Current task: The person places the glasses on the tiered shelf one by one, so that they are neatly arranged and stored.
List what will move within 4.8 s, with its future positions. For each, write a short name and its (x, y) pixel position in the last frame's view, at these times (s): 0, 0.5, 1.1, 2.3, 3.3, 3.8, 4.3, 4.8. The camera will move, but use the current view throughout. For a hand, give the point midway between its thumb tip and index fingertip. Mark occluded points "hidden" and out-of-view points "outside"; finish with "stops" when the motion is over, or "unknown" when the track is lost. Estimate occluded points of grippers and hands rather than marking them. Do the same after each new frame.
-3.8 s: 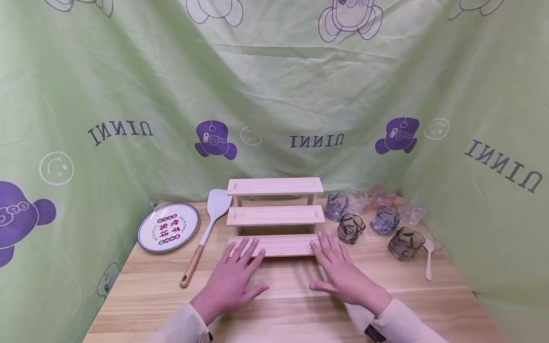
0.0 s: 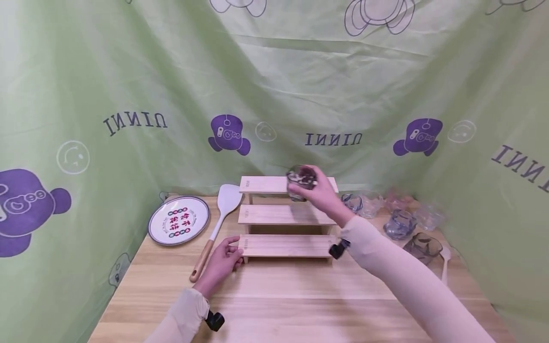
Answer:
smoky gray faceted glass: (301, 183) (259, 175) stops
blue faceted glass: (352, 204) (352, 204) (352, 204) (351, 209) (351, 214) (350, 217) stops
right hand: (297, 178) (255, 170) (270, 166) (358, 205) (354, 209) (352, 210) stops

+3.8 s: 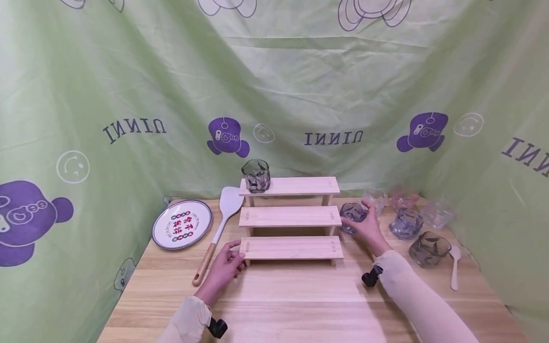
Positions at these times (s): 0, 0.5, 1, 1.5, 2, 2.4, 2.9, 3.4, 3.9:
blue faceted glass: (353, 217) (353, 218) (353, 218) (353, 219) (358, 218) (369, 207) (347, 182) (307, 174) (290, 174)
right hand: (354, 210) (352, 212) (352, 214) (352, 214) (357, 211) (367, 198) (344, 173) (302, 164) (285, 166)

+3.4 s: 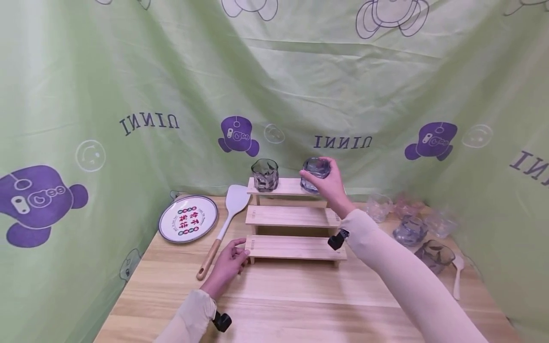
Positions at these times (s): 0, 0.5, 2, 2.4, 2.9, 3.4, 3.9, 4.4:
blue faceted glass: (315, 175) (298, 175) stops
smoky gray faceted glass: (435, 256) (435, 256) (432, 255) (422, 256) (400, 254) (389, 250) stops
right hand: (311, 166) (295, 166) (438, 231) (426, 239) (405, 249) (390, 245) stops

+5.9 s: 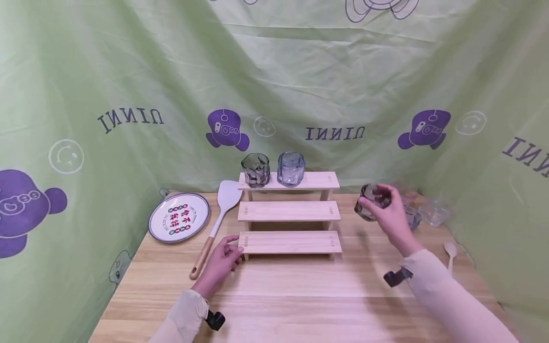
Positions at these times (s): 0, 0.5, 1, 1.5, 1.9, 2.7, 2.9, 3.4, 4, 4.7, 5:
smoky gray faceted glass: (372, 202) (335, 173) (324, 169) stops
blue faceted glass: (412, 218) (412, 218) (412, 218) (412, 218) (412, 218) (399, 227) (397, 229) (393, 233) (390, 234) stops
right hand: (372, 193) (333, 164) (321, 160) (330, 162) (378, 196) (407, 218) (403, 224) (396, 227) (391, 228) stops

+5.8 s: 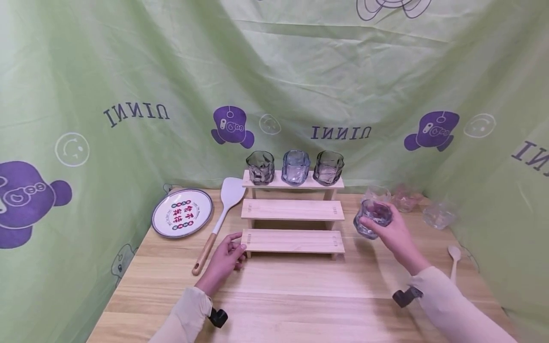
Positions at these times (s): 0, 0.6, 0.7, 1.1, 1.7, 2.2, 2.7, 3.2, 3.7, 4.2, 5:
blue faceted glass: (372, 218) (288, 203) (277, 204) (266, 204) stops
clear faceted glass: (377, 195) (377, 195) (377, 195) (377, 195) (377, 195) (377, 195) (377, 195) (377, 195) (376, 200) (374, 207) (377, 210)
right hand: (370, 212) (281, 200) (270, 200) (259, 199) (266, 203) (269, 203) (328, 204) (387, 186) (381, 188) (382, 195) (382, 201)

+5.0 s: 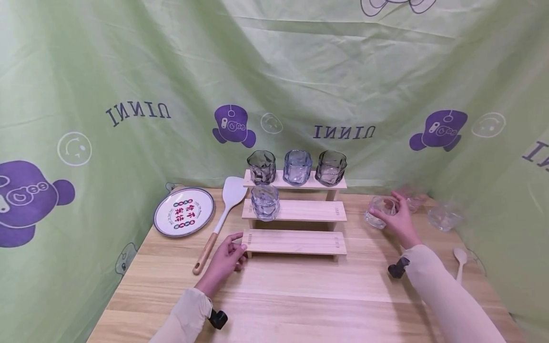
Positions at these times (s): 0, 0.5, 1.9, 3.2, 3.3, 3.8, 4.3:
clear faceted glass: (381, 212) (381, 216) (382, 218) (307, 204) stops
right hand: (386, 202) (386, 207) (383, 212) (304, 198) (301, 198) (304, 198) (344, 200)

